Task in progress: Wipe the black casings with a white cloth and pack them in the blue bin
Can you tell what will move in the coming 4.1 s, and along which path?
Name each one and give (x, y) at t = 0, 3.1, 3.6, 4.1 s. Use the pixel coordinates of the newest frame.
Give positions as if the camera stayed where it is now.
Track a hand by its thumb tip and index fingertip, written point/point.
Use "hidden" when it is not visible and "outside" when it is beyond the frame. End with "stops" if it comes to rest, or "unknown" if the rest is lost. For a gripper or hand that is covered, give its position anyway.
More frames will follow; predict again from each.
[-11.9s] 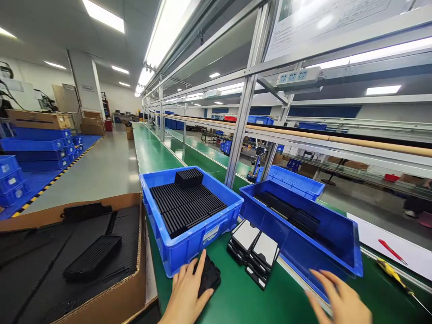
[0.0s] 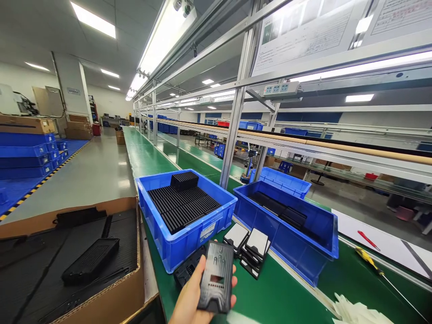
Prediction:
black plastic casing: (217, 276) (195, 266) hidden hidden
black plastic casing: hidden (230, 296) (202, 257) (199, 260)
left hand: (210, 255)/(225, 259) (220, 280)/(231, 277) (197, 248)/(208, 245) (199, 269)/(202, 244)

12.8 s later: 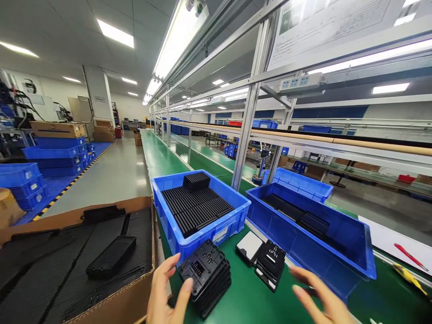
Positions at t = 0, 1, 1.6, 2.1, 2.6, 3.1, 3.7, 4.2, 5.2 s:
stack of black casings: (205, 275) (232, 308) (230, 305) (194, 189) (175, 187) (177, 189) (178, 189) (174, 187) (174, 187)
left hand: (187, 274)/(179, 254) outside/(209, 275) outside/(211, 276) (186, 205)/(193, 172) (172, 185)/(176, 183) (169, 186)/(172, 181) (170, 195)/(183, 185) (170, 184)/(179, 178) (270, 288)/(287, 304)
right hand: (279, 278)/(272, 265) (247, 323)/(254, 274) (245, 313)/(252, 276) (198, 205)/(216, 178) (172, 194)/(193, 183) (166, 199)/(189, 190) (164, 202)/(186, 189) (199, 188)/(202, 183) (269, 309)/(279, 276)

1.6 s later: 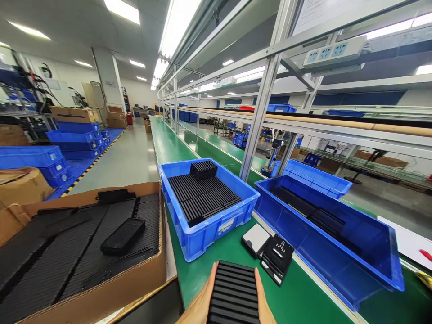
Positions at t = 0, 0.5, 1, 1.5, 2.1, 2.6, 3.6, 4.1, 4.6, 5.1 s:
stack of black casings: (234, 295) (200, 178) (182, 174) (184, 176) (185, 177) (181, 174) stops
black plastic casing: hidden hidden hidden hidden hidden hidden (276, 308) outside outside (245, 306)
left hand: outside/(215, 264) (191, 194)/(200, 159) (179, 173)/(183, 170) (176, 173)/(180, 168) (177, 182)/(190, 173) (177, 171)/(186, 165) (279, 287)/(295, 304) (268, 323)/(276, 312) outside/(252, 317) (243, 277)/(257, 292)
right hand: (249, 304)/(257, 268) (204, 195)/(225, 168) (179, 181)/(200, 171) (173, 186)/(196, 178) (171, 188)/(193, 177) (206, 176)/(209, 172) (275, 306)/(288, 275) (283, 319)/(277, 303) (269, 323)/outside outside

